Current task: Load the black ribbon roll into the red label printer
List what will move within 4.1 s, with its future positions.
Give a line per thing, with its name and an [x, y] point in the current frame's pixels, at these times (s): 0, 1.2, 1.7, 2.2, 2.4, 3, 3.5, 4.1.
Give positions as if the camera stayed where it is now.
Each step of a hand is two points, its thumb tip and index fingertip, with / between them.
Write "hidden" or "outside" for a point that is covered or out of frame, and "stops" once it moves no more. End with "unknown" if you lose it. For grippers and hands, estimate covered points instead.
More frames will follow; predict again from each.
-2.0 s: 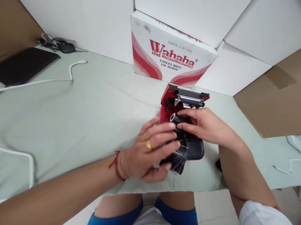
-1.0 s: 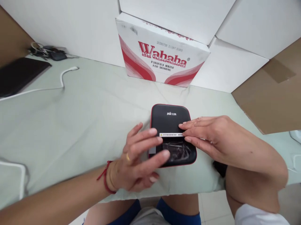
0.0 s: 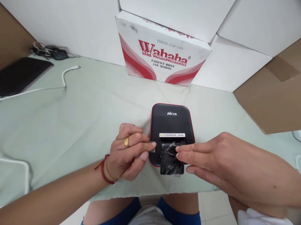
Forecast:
black ribbon roll: [171, 155] [188, 126] [201, 142] stops
black ribbon roll: [220, 169] [220, 169] [220, 169] [231, 153] [232, 150] [184, 135] [168, 123] [168, 159]
left hand: [145, 148]/[153, 147] [145, 123]/[149, 130] [146, 121]/[147, 132] [147, 122]/[147, 132] [147, 123]/[147, 132] [149, 140]/[153, 129] [163, 174]/[170, 164] [164, 165]/[174, 169]
right hand: [187, 165]/[179, 171] [191, 134]/[184, 122] [212, 140]/[212, 134] [232, 144]/[231, 139] [233, 144]/[234, 139] [190, 134]/[186, 122] [173, 123]/[166, 113] [206, 102]/[208, 85]

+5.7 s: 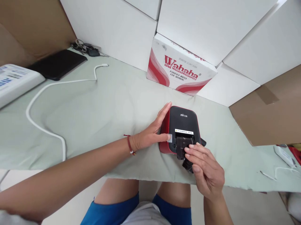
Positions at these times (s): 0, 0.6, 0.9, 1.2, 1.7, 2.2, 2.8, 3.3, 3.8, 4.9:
black ribbon roll: [201, 144] [201, 144] [201, 144] [201, 144] [201, 144] [194, 152] [197, 140] [177, 122] [183, 144] [183, 144]
black ribbon roll: [183, 145] [183, 145] [181, 127] [180, 126] [211, 155] [195, 168] stops
left hand: [172, 137]/[171, 104] [171, 137]/[168, 105] [172, 137]/[171, 105] [173, 137]/[172, 104] [174, 137]/[175, 106] [174, 137]/[176, 106] [174, 137]/[176, 107] [174, 136]/[176, 106] [174, 137]/[176, 106] [177, 126]/[181, 129]
right hand: [193, 165]/[184, 158] [196, 139]/[189, 143] [184, 125]/[178, 120] [186, 128]/[183, 123] [216, 152]/[217, 150] [198, 143]/[196, 134] [210, 143]/[204, 133] [182, 124]/[178, 115] [189, 137]/[181, 133] [191, 160]/[183, 152]

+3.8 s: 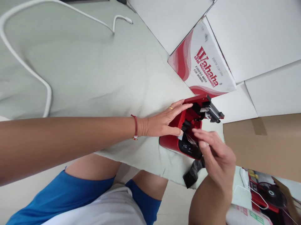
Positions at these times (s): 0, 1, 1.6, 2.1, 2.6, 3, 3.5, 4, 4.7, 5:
red and black label printer: [186, 126] [193, 133] [191, 132] [188, 131] [188, 126] stops
black ribbon roll: [187, 128] [187, 128] [187, 128] [187, 128] [187, 128] [190, 129] [233, 156] [184, 166] stops
black ribbon roll: [195, 170] [195, 170] [195, 170] [195, 170] [195, 170] [195, 170] [195, 170] [201, 161] [218, 162] [199, 127]
left hand: [181, 135]/[193, 106] [200, 128]/[194, 131] [184, 139]/[187, 136] [182, 138]/[190, 103] [176, 136]/[187, 103] [179, 133]/[189, 106] [184, 130]/[190, 105] [182, 127]/[188, 106] [184, 132]/[191, 108] [184, 132]/[191, 109]
right hand: [197, 141]/[191, 134] [186, 162]/[185, 153] [185, 161]/[183, 154] [186, 160]/[185, 154] [193, 162]/[192, 155] [189, 127]/[186, 120] [223, 155]/[219, 148] [203, 155]/[203, 152] [217, 166]/[210, 153] [197, 129]/[194, 121]

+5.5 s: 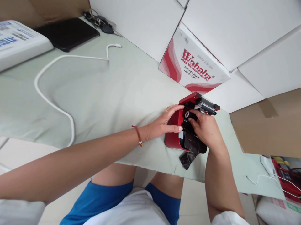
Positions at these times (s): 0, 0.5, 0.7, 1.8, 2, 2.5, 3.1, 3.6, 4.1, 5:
black ribbon roll: [187, 159] [187, 159] [187, 159] [187, 159] [187, 159] [187, 159] [187, 159] [187, 159] [200, 153] [189, 124]
black ribbon roll: [190, 117] [196, 140] [196, 140] [196, 140] [196, 140] [196, 140] [190, 126] [229, 151] [211, 174] [211, 174]
left hand: [183, 129]/[186, 108] [184, 130]/[186, 105] [184, 121]/[182, 97] [184, 128]/[188, 130] [186, 133]/[191, 131] [185, 135]/[183, 101] [184, 134]/[186, 103] [183, 133]/[186, 102] [184, 131]/[186, 104] [185, 133]/[187, 101]
right hand: [190, 119]/[187, 110] [190, 130]/[186, 119] [190, 158]/[188, 144] [192, 155]/[191, 146] [192, 155]/[191, 147] [193, 156]/[190, 148] [188, 125]/[184, 120] [224, 151]/[220, 144] [199, 147]/[196, 142] [188, 124]/[182, 116]

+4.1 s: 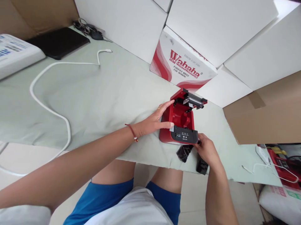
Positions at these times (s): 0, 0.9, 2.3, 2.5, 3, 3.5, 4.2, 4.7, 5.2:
black ribbon roll: [194, 146] [180, 118] [186, 133] [186, 133] [186, 133] [181, 120] [199, 145] [197, 147] [197, 147]
black ribbon roll: [203, 165] [203, 165] [203, 165] [203, 165] [203, 165] [203, 165] [203, 165] [206, 146] [238, 183]
left hand: [175, 126]/[177, 101] [177, 127]/[177, 98] [175, 128]/[180, 122] [175, 128]/[175, 102] [174, 127]/[172, 99] [175, 126]/[174, 102] [174, 127]/[176, 104] [174, 126]/[176, 107] [175, 127]/[177, 108]
right hand: [194, 142]/[191, 137] [180, 120]/[175, 112] [183, 147]/[180, 138] [183, 147]/[180, 138] [199, 131]/[193, 127] [182, 121]/[178, 117] [190, 137]/[189, 131] [204, 145]/[206, 139] [232, 181]/[220, 169]

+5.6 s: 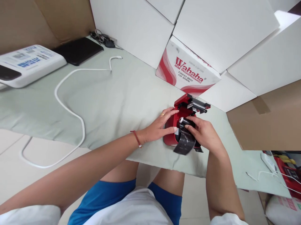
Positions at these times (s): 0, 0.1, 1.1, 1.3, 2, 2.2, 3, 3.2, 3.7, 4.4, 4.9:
red and black label printer: [183, 120] [183, 120] [183, 120] [183, 120] [188, 126] [186, 125] [186, 125] [186, 125] [185, 124] [183, 120] [183, 120]
black ribbon roll: [186, 123] [186, 121] [188, 136] [188, 136] [188, 136] [188, 136] [188, 136] [188, 136] [188, 136] [188, 136] [185, 128]
left hand: [179, 129]/[181, 111] [179, 129]/[181, 112] [178, 129]/[180, 109] [177, 121]/[177, 105] [187, 114]/[188, 120] [179, 124]/[184, 129] [180, 134]/[177, 104] [178, 133]/[179, 106] [176, 129]/[178, 102] [177, 130]/[178, 103] [176, 130]/[179, 106]
right hand: [187, 125]/[183, 119] [186, 123]/[182, 116] [181, 151]/[180, 137] [182, 152]/[182, 138] [186, 152]/[184, 146] [187, 151]/[183, 146] [190, 152]/[184, 146] [191, 151]/[184, 145] [189, 150]/[183, 143] [192, 123]/[188, 122] [190, 123]/[188, 123]

